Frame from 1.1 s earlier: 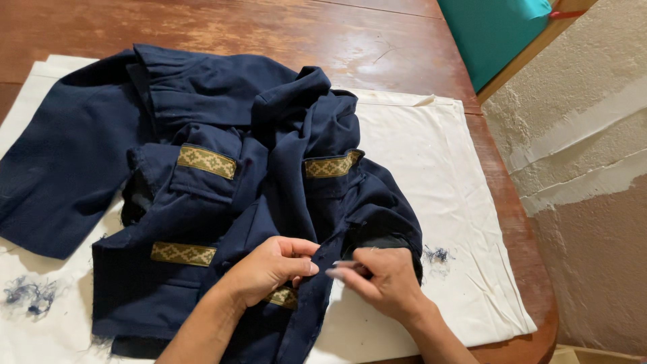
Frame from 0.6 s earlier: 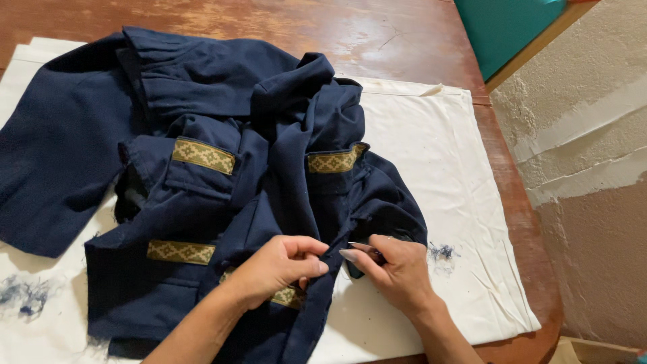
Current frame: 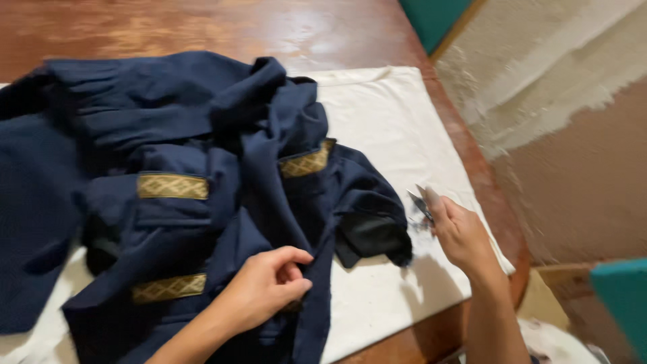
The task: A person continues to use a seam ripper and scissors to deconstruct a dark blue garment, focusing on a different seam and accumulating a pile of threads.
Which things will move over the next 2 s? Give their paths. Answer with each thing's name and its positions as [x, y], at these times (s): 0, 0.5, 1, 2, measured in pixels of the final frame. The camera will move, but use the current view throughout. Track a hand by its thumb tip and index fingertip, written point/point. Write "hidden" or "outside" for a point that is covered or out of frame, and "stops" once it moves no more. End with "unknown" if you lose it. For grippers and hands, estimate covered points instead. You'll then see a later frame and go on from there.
small thread snips: [423, 206] [472, 205] [445, 223] [490, 243]
dark blue jacket with gold trim: [197, 197] [215, 195] [228, 195] [213, 208]
small tuft of blue threads: hidden [465, 208] [427, 225] hidden
right hand: [431, 192]/[435, 229] [479, 207]/[473, 226] [430, 224]/[456, 246] [469, 242]/[502, 269]

